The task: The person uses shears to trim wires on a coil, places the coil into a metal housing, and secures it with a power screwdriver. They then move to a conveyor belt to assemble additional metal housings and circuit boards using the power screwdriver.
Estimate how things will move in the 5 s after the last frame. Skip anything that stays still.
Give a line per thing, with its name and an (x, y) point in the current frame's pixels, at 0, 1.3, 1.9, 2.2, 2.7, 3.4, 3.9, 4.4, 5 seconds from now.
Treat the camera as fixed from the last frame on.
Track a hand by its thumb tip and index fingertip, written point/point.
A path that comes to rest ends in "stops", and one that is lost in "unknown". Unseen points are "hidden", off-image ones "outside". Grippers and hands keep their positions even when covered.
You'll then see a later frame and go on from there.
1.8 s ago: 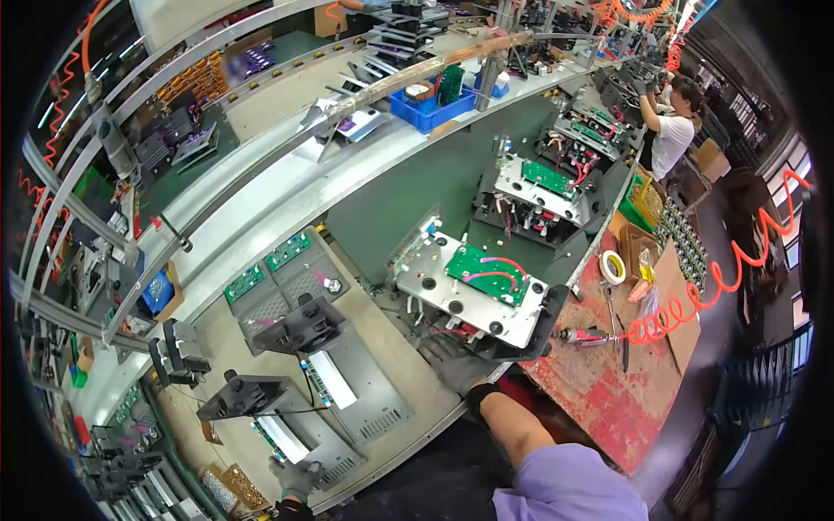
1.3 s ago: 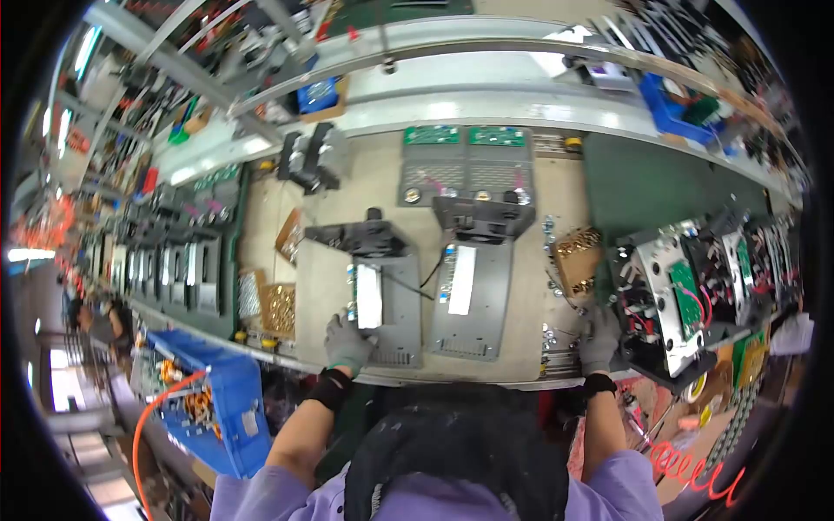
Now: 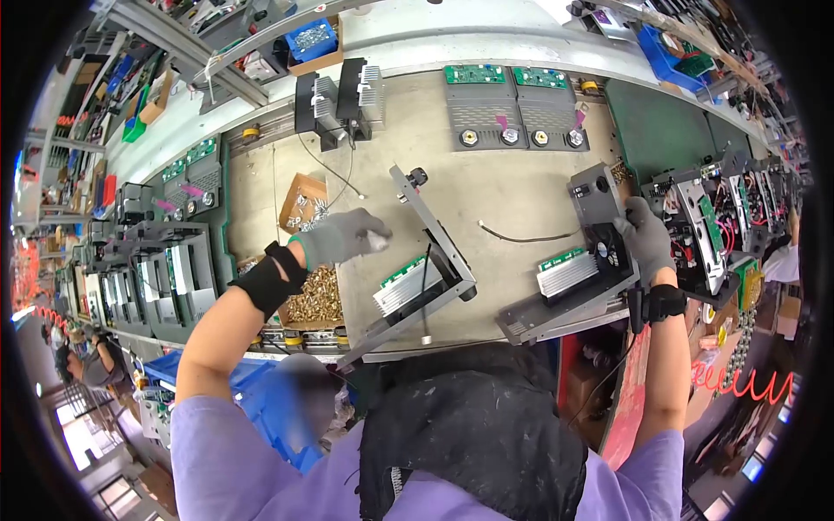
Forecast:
L-shaped metal housing with heatsink: (586, 267) (595, 259) (635, 221) (614, 161) (603, 157) (594, 171) (592, 160) stops
vented metal panel with green circuit board: (549, 109) (549, 109) (555, 81) (510, 180) (491, 191) (499, 188) (497, 186) (507, 180) (507, 180)
vented metal panel with green circuit board: (483, 108) (483, 108) (483, 108) (483, 108) (483, 108) (483, 108) (476, 106) (501, 87) (522, 230)
left hand: (385, 249)/(390, 235) (531, 155)/(539, 125) (606, 146)/(615, 142) (549, 233)/(547, 229) (538, 238)/(544, 231) (550, 260)/(559, 225) (555, 263)/(564, 220) (555, 210)/(539, 169) (516, 257)/(505, 186)
right hand: (618, 221)/(630, 206) (623, 238)/(624, 200) (663, 198)/(665, 163) (631, 126)/(617, 95) (623, 121)/(603, 89) (614, 133)/(594, 99) (517, 121)/(512, 102) (524, 69)/(527, 74) (542, 306)/(513, 271)

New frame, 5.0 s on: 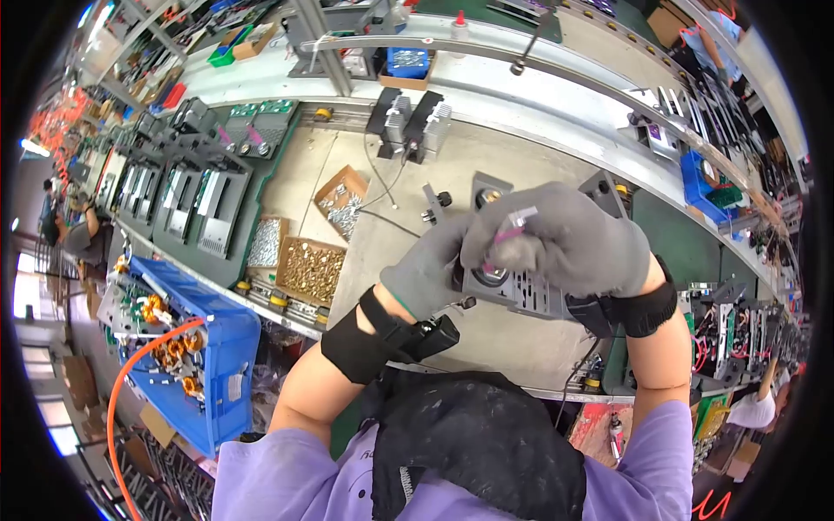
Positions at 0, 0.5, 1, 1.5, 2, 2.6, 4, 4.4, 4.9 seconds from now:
L-shaped metal housing with heatsink: (437, 215) (437, 215) (429, 278) (449, 262) (459, 255) (513, 273) stops
vented metal panel with green circuit board: (508, 260) (292, 321) (238, 312) (336, 281) (335, 269) (352, 273) (408, 288) stops
red and silver power screwdriver: (617, 440) (617, 440) (617, 440) (617, 440) (617, 440) (617, 440) (615, 436) (608, 437) (472, 417)
left hand: (495, 265)/(504, 217) (265, 311)/(328, 270) (236, 321)/(229, 311) (355, 291)/(341, 279) (338, 280)/(340, 277) (346, 290)/(349, 285) (360, 264)/(364, 267) (352, 292)/(349, 295) (347, 271)/(356, 267)
right hand: (496, 260)/(486, 252) (377, 380)/(405, 353) (407, 327)/(394, 304) (442, 299)/(433, 292) (441, 295)/(430, 279) (481, 365)/(482, 336) (607, 443)/(621, 432) (598, 442)/(607, 429) (461, 437)/(478, 418)

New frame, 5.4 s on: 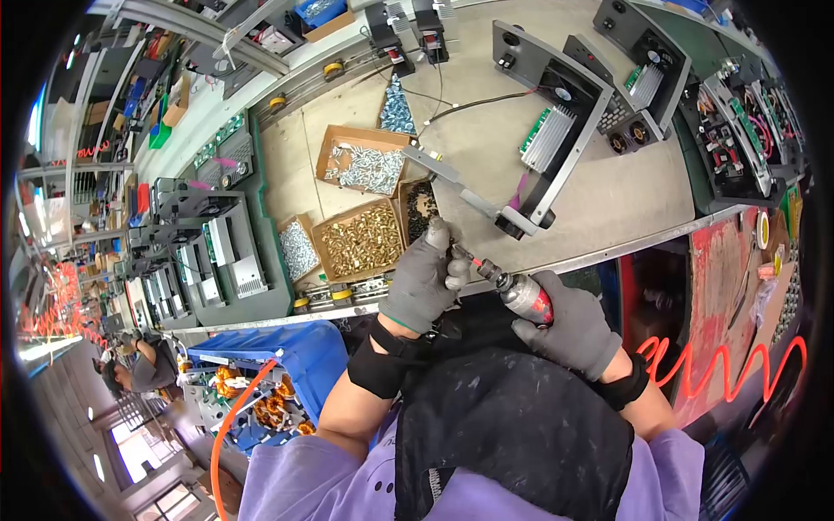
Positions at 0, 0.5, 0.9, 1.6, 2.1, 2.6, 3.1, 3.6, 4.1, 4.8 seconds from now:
L-shaped metal housing with heatsink: (556, 120) (556, 120) (556, 120) (563, 133) (565, 132) (567, 127) (565, 128) (565, 128) (565, 128) (574, 133)
red and silver power screwdriver: (519, 292) (631, 270) (673, 261) (645, 259) (640, 239) (638, 226) (657, 236) (633, 251) (671, 254) (655, 248)
left hand: (430, 219)/(457, 237) (485, 220)/(503, 232) (513, 222)/(526, 234) (536, 241)/(525, 211) (542, 236)/(524, 208) (540, 229)/(525, 203) (484, 220)/(495, 218) (501, 236)/(504, 243) (526, 223)/(535, 235) (509, 193)/(521, 238)
right hand: (519, 325)/(534, 283) (552, 328)/(563, 285) (567, 328)/(569, 282) (572, 296)/(577, 281) (570, 282)/(581, 260) (570, 277)/(584, 247) (562, 326)/(579, 275) (545, 331)/(565, 281) (565, 332)/(582, 282) (564, 307)/(581, 272)

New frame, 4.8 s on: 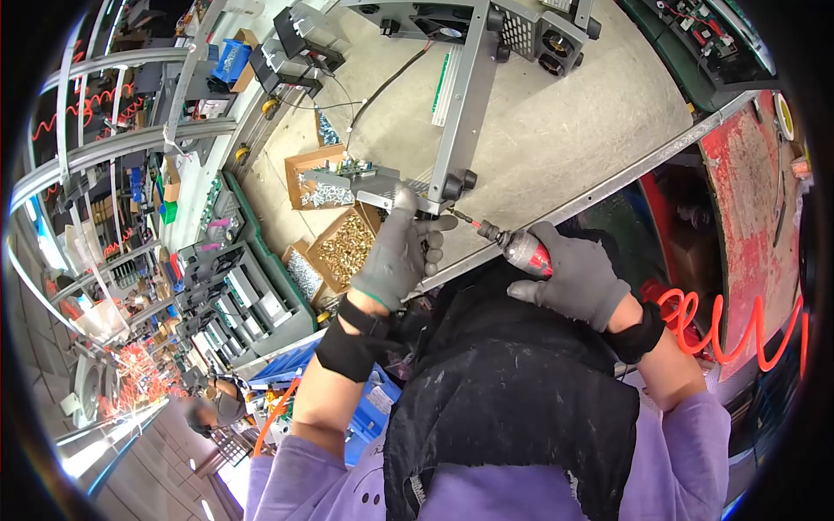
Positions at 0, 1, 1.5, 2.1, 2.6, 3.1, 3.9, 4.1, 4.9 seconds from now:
L-shaped metal housing with heatsink: (463, 85) (460, 77) (455, 96) (455, 96) (455, 96) (455, 96) (455, 96) (455, 96) (469, 102)
red and silver power screwdriver: (521, 247) (527, 225) (520, 277) (524, 279) (519, 275) (520, 267) (520, 278) (521, 277) (513, 224)
left hand: (403, 190)/(451, 223) (433, 195)/(460, 215) (436, 233)/(446, 221) (438, 224)/(456, 212) (446, 227)/(458, 208) (452, 230)/(466, 220) (445, 224)/(458, 236) (446, 228)/(459, 233) (395, 170)/(423, 199)
right hand: (515, 291)/(537, 240) (535, 273)/(545, 205) (519, 324)/(532, 257) (519, 326)/(537, 259) (510, 322)/(531, 257) (514, 314)/(531, 248) (515, 324)/(535, 261) (512, 323)/(532, 259) (509, 260)/(533, 216)

